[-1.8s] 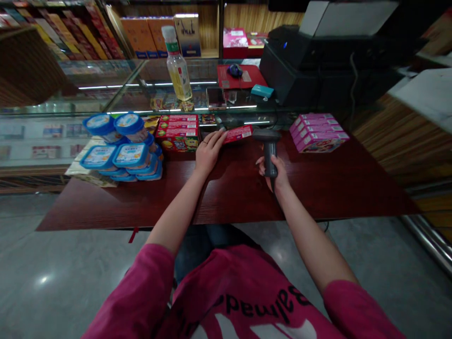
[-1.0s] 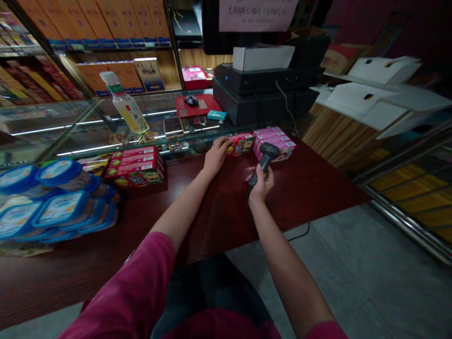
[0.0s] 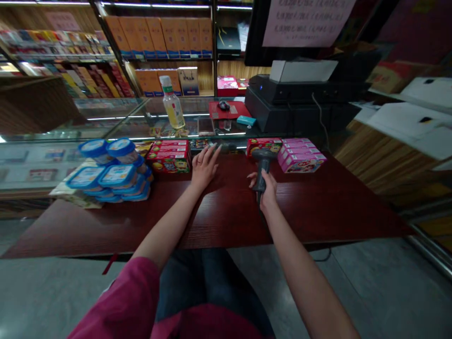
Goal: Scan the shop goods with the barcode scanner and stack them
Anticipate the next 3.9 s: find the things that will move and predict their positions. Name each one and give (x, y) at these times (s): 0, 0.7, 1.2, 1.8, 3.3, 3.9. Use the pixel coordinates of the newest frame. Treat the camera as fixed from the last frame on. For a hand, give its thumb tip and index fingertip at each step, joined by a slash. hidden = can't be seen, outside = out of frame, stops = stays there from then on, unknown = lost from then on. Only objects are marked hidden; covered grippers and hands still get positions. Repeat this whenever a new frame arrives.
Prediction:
black barcode scanner: (263, 166) (245, 173) (237, 177) (240, 177) (270, 175) (224, 163)
red snack box: (168, 162) (199, 165) (205, 167) (206, 167) (267, 150) (267, 150)
red snack box: (169, 149) (169, 149) (169, 149) (169, 149) (169, 149) (191, 158)
left hand: (216, 166)/(222, 149) (189, 175)/(193, 159) (194, 175)/(194, 162) (196, 174)/(195, 159) (214, 163)/(218, 145) (179, 167)/(184, 152)
right hand: (262, 170)/(258, 169) (248, 175)/(241, 178) (240, 188)/(236, 183) (244, 186)/(238, 183) (267, 185)/(266, 183) (224, 170)/(225, 167)

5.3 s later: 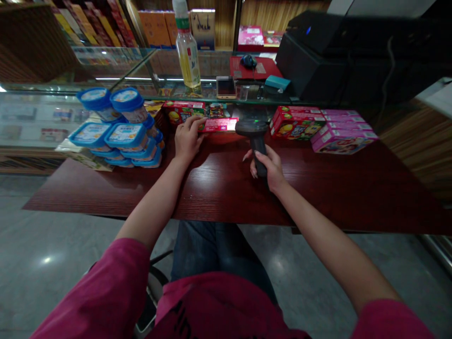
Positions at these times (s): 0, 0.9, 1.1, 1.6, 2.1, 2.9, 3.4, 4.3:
black barcode scanner: (257, 138) (360, 134) (349, 130) (275, 139) (255, 138) (250, 144) (252, 144) (360, 151)
red snack box: (218, 125) (319, 139) (317, 134) (307, 132) stops
red snack box: (184, 111) (184, 111) (184, 111) (194, 115) (191, 115) (217, 128) (216, 128) (270, 161)
left hand: (203, 133)/(206, 120) (285, 140)/(295, 130) (283, 139)/(294, 125) (197, 121)/(185, 103) (183, 126)/(182, 111) (208, 136)/(209, 124) (207, 135)/(209, 120) (250, 155)/(258, 142)
right hand: (255, 151)/(254, 151) (343, 143)/(351, 135) (330, 143)/(337, 135) (275, 148)/(271, 151) (254, 147)/(252, 150) (247, 156)/(247, 156) (246, 155)/(251, 157) (343, 152)/(338, 152)

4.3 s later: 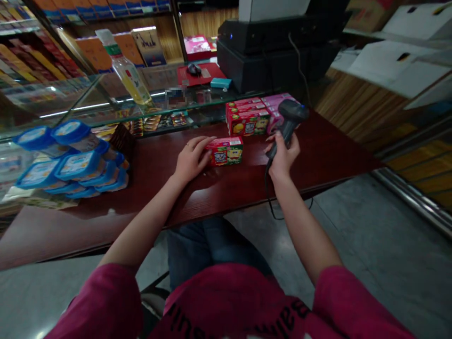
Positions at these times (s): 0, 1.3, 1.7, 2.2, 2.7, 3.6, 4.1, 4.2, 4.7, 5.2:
black barcode scanner: (289, 124) (201, 152) (172, 164) (181, 155) (205, 144) (200, 145) (223, 138) (241, 139) (335, 132) (337, 137)
red snack box: (225, 152) (255, 128) stops
blue-lidded square tub: (80, 167) (80, 167) (83, 168) (80, 159) (162, 136) (170, 143) (183, 147) (194, 152) (277, 154) (303, 127)
left hand: (208, 151)/(213, 139) (156, 169)/(159, 152) (88, 180)/(77, 165) (83, 166)/(80, 159) (157, 142)/(156, 137) (155, 136)/(167, 132) (184, 146)/(181, 142) (197, 157)/(195, 149) (270, 162)/(276, 157) (297, 134)/(301, 131)
right hand: (277, 128)/(277, 130) (202, 158)/(203, 159) (172, 169)/(175, 171) (180, 159)/(183, 162) (206, 148)/(205, 152) (198, 154)/(198, 154) (220, 148)/(220, 146) (236, 147)/(236, 145) (326, 133)/(324, 136) (330, 136)/(328, 138)

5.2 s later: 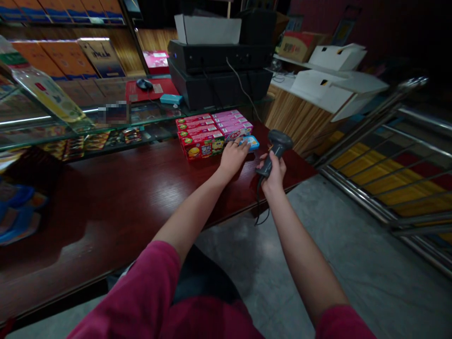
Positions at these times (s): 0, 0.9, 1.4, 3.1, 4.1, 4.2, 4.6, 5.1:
black barcode scanner: (275, 152) (105, 191) (102, 195) (124, 177) (274, 152) (273, 152) (270, 150) (250, 155)
blue-lidded square tub: (8, 221) outside outside (98, 174) (224, 178) (232, 167) (234, 149) (234, 149)
left hand: (246, 150)/(250, 145) (16, 229)/outside outside (74, 169)/(86, 169) (218, 186)/(228, 178) (226, 176)/(236, 169) (234, 157)/(240, 150) (216, 172)/(225, 158)
right hand: (269, 151)/(270, 152) (96, 200)/(117, 195) (93, 202)/(109, 199) (120, 180)/(129, 185) (273, 147)/(266, 149) unknown

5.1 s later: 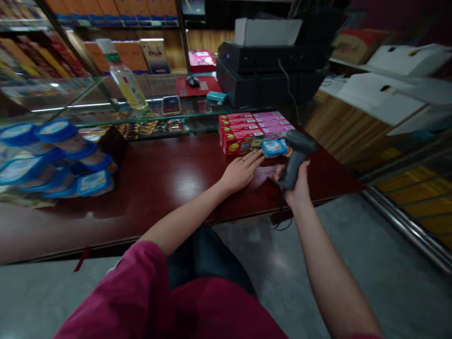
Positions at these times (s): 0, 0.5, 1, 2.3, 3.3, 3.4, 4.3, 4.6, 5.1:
black barcode scanner: (297, 156) (173, 167) (180, 159) (185, 156) (318, 156) (328, 161) (334, 160) (288, 158) (172, 162)
blue-lidded square tub: (94, 184) (97, 184) (143, 165) (161, 153) (253, 155) (273, 146) (297, 137) stops
left hand: (252, 168)/(263, 156) (111, 191)/(102, 171) (132, 165)/(140, 164) (161, 152)/(160, 146) (251, 166)/(258, 153) (271, 156)/(279, 143) (285, 152)/(298, 132) (229, 166)/(240, 150) (93, 178)/(75, 163)
right hand: (308, 157)/(286, 166) (172, 169)/(171, 173) (179, 159)/(176, 167) (185, 159)/(184, 166) (319, 155)/(306, 159) (331, 156)/(317, 159) (330, 160)/(318, 158) (278, 167)/(279, 166) (169, 172)/(174, 172)

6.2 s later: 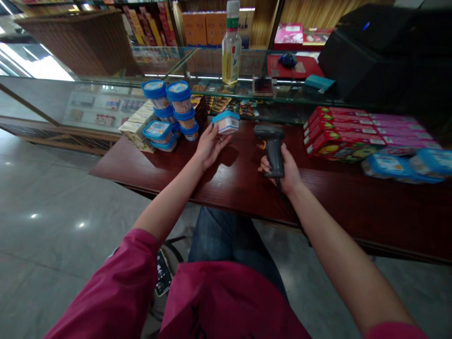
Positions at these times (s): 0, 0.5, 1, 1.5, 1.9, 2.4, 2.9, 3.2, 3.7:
black barcode scanner: (273, 144) (272, 144) (276, 143) (328, 157) outside outside (438, 189) (273, 157) (202, 154)
blue-lidded square tub: (226, 122) (239, 130) (238, 129) (252, 148) (302, 171) (403, 159) (395, 155) (395, 155) hidden
left hand: (217, 125)/(223, 121) (231, 128)/(231, 119) (232, 128)/(232, 122) (250, 160)/(256, 141) (293, 175)/(308, 167) (392, 165)/(415, 156) (357, 166)/(375, 154) (216, 148)/(223, 135) (164, 140)/(164, 131)
right hand: (280, 138)/(262, 149) (278, 140)/(262, 148) (283, 141)/(265, 148) (333, 162)/(313, 161) outside/(421, 191) outside outside/(401, 195) (277, 163)/(268, 166) (202, 154)/(203, 160)

